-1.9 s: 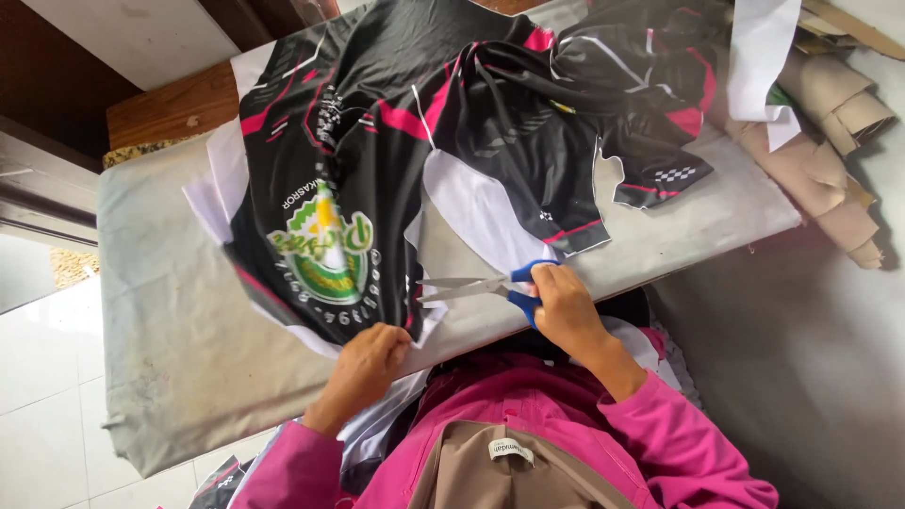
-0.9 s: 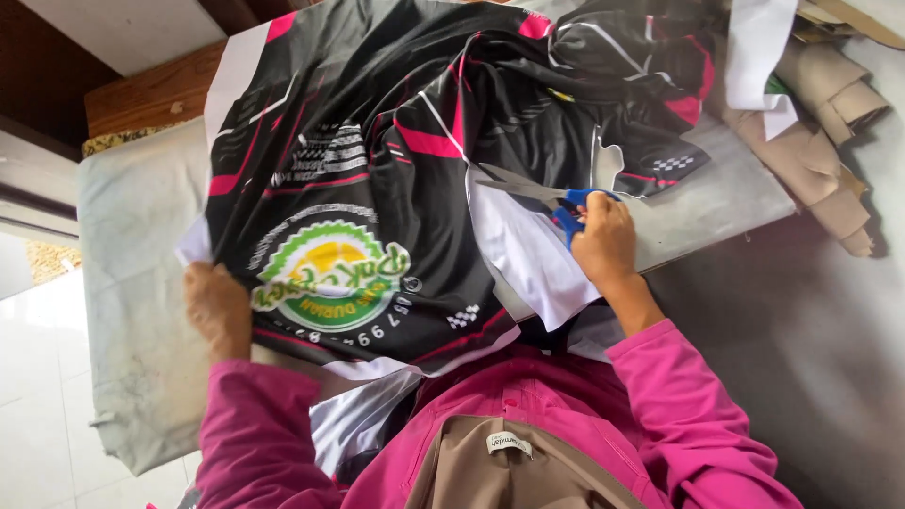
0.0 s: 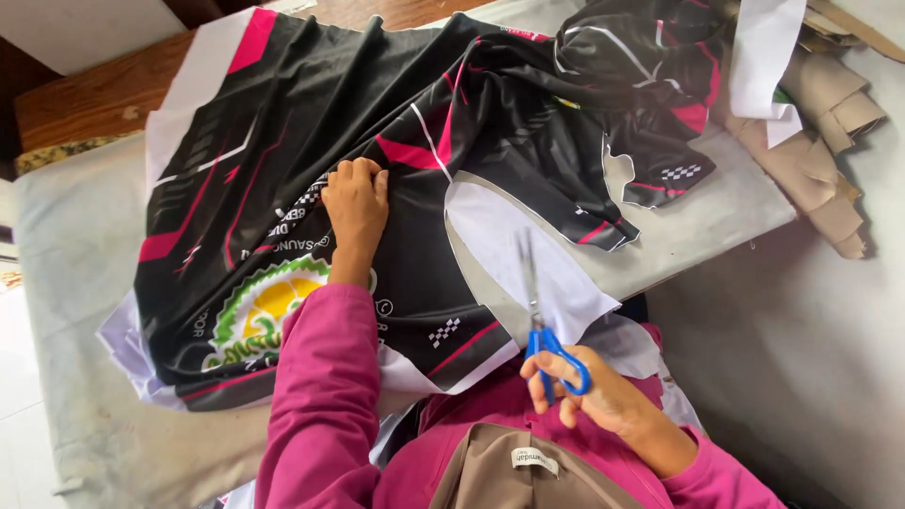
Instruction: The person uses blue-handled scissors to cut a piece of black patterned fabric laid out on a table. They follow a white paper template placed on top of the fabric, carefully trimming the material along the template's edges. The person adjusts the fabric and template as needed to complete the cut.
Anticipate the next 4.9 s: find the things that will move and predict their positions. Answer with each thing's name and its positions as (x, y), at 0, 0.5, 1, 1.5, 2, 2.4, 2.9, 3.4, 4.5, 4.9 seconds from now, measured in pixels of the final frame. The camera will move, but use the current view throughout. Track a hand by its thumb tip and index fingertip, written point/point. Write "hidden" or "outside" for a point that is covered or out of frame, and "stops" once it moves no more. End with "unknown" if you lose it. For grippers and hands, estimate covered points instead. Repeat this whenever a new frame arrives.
blue-handled scissors: (536, 317) (445, 267) (430, 259) (422, 255) (418, 253) (420, 252) (419, 252) (418, 245) (407, 238) (406, 236)
black patterned jersey fabric: (382, 177) (353, 169) (343, 174) stops
left hand: (384, 174)/(376, 176) (414, 181)/(430, 170) (405, 176)/(404, 141) stops
right hand: (536, 357)/(526, 378) (434, 288)/(435, 318) (419, 277)/(417, 307) (407, 279)/(408, 306) (402, 277)/(400, 306) (407, 274)/(403, 305) (403, 275)/(402, 304) (401, 266)/(401, 294) (389, 252)/(388, 282) (387, 251)/(386, 280)

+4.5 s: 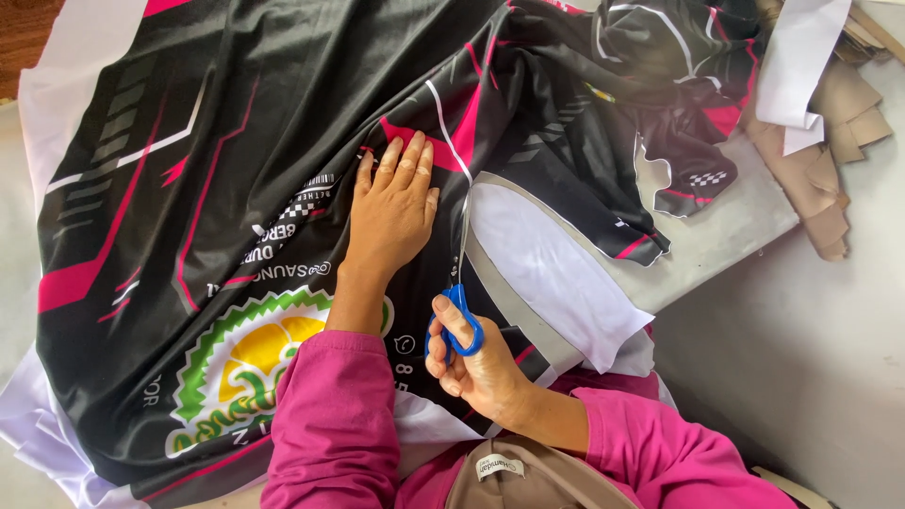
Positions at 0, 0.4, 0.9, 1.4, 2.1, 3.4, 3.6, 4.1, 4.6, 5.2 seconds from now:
blue-handled scissors: (457, 276) (454, 273) (456, 266) (545, 319) (626, 287) (877, 378) (814, 309) (743, 234) (780, 239) (740, 176)
black patterned jersey fabric: (349, 181) (349, 181) (349, 181) (349, 181) (440, 180) (640, 98) (615, 101) (606, 93) (596, 86) (587, 93)
large white fabric offcut: (557, 270) (557, 270) (557, 270) (579, 287) (587, 300) hidden hidden hidden hidden hidden
left hand: (433, 190)/(430, 144) (433, 190)/(431, 143) (434, 190)/(431, 143) (439, 191)/(436, 146) (448, 187)/(444, 145) (637, 124)/(650, 108) (466, 161)/(482, 148) (342, 174)/(314, 157) (237, 30)/outside (439, 271)/(441, 273)
right hand: (437, 296)/(432, 330) (434, 294)/(431, 328) (437, 286)/(431, 319) (531, 339)/(530, 369) (636, 328)/(652, 326) (823, 379)/(827, 379) (775, 310)/(790, 302) (767, 250)/(767, 243) (742, 271)/(759, 272) (745, 198)/(758, 202)

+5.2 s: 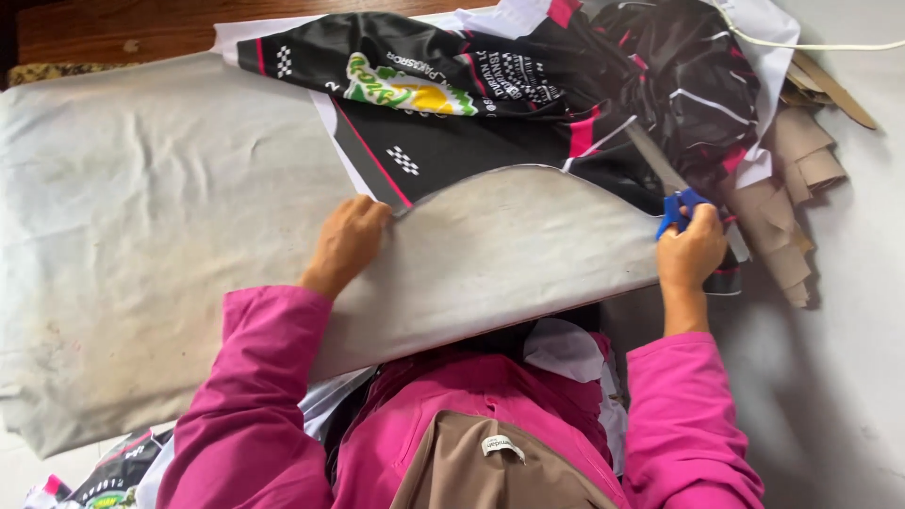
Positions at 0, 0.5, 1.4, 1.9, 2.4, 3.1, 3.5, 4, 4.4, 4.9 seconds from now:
blue-handled scissors: (672, 187) (654, 238) (470, 322) (471, 323) (477, 322) (465, 312) (452, 304) (454, 303) (452, 301) (441, 293)
black patterned jersey fabric: (552, 106) (536, 112) (550, 136) stops
left hand: (383, 217)/(384, 219) (367, 208)/(366, 205) (390, 282)/(391, 279) (385, 280)/(393, 275) (382, 281)/(393, 274) stops
right hand: (678, 209)/(685, 212) (615, 276)/(618, 281) (477, 355)/(485, 369) (473, 361)/(491, 367) (480, 361)/(496, 366) (469, 350)/(486, 355) (453, 341)/(473, 346) (455, 342)/(474, 346) (453, 340)/(472, 346) (443, 329)/(461, 335)

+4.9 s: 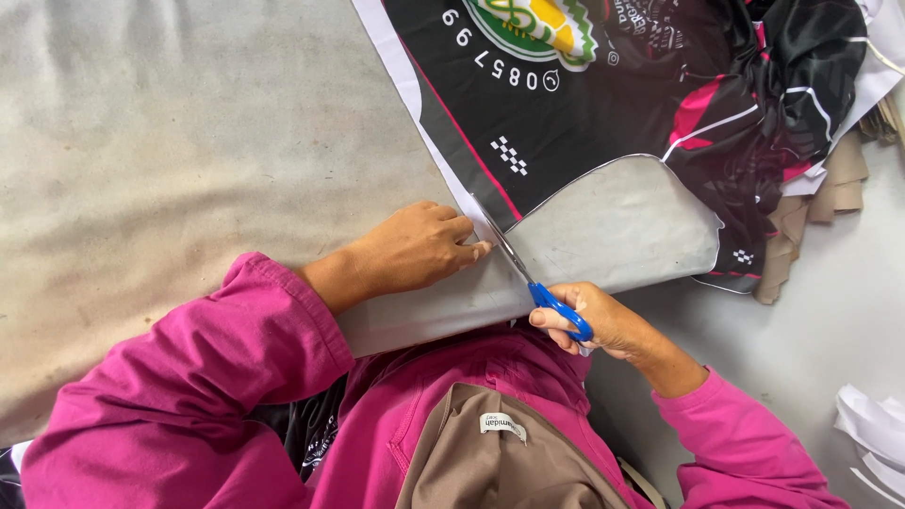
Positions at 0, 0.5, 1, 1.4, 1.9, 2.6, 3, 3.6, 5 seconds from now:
blue-handled scissors: (525, 274) (525, 270) (515, 256) (512, 254) (505, 242) (505, 240) (495, 226) (489, 218) (473, 200)
right hand: (527, 320)/(546, 328) (526, 317)/(552, 328) (521, 299)/(538, 308) (518, 297)/(537, 307) (511, 285)/(529, 295) (508, 286)/(528, 295) (499, 267)/(516, 277) (491, 258)/(508, 270) (476, 235)/(492, 251)

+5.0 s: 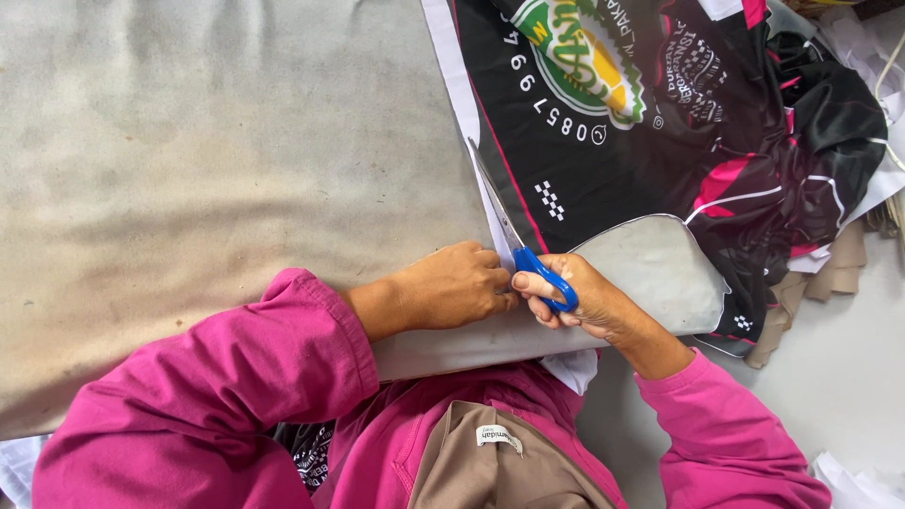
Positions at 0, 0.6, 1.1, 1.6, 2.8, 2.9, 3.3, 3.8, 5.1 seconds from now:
blue-handled scissors: (513, 242) (514, 235) (518, 244) (600, 267) (665, 399) (668, 406) (661, 352) (634, 317) (599, 386)
black patterned jersey fabric: (667, 146) (667, 146) (667, 146) (687, 152) (676, 135) (678, 147) (693, 173) (692, 188) (685, 194)
narrow white fabric strip: (496, 230) (503, 254) (486, 281) (486, 281) (486, 281) (486, 281) (486, 281) (486, 281) hidden
left hand: (491, 295)/(502, 301) (495, 300)/(497, 305) (460, 126)/(473, 120) (518, 259)/(545, 218) (723, 164)/(724, 138) (734, 174)/(740, 154) (615, 66)/(605, 66) (473, 14)/(475, 16) (594, 280)/(581, 283)
right hand: (512, 277)/(524, 294) (511, 276)/(529, 288) (540, 286)/(551, 271) (614, 315)/(627, 309) (633, 428)/(629, 431) (640, 426)/(635, 427) (647, 366)/(667, 355) (653, 347)/(663, 344) (608, 433)/(583, 437)

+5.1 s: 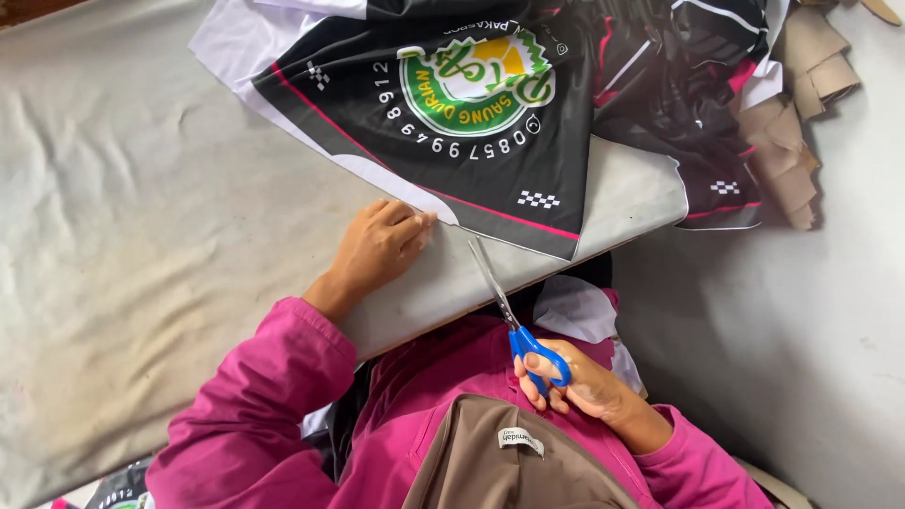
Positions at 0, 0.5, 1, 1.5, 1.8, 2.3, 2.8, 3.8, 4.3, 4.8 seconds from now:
blue-handled scissors: (509, 317) (485, 297) (481, 292) (482, 292) (480, 289) (485, 290) (483, 286) (486, 274) (498, 271) (495, 260)
left hand: (430, 223)/(420, 231) (415, 230)/(426, 225) (412, 232)/(425, 229) stops
right hand: (525, 357)/(519, 372) (491, 332)/(487, 352) (481, 334)/(488, 349) (482, 335)/(489, 349) (485, 327)/(490, 344) (494, 325)/(497, 344) (485, 327)/(495, 342) (489, 313)/(502, 326) (500, 310)/(516, 320) (500, 298)/(518, 307)

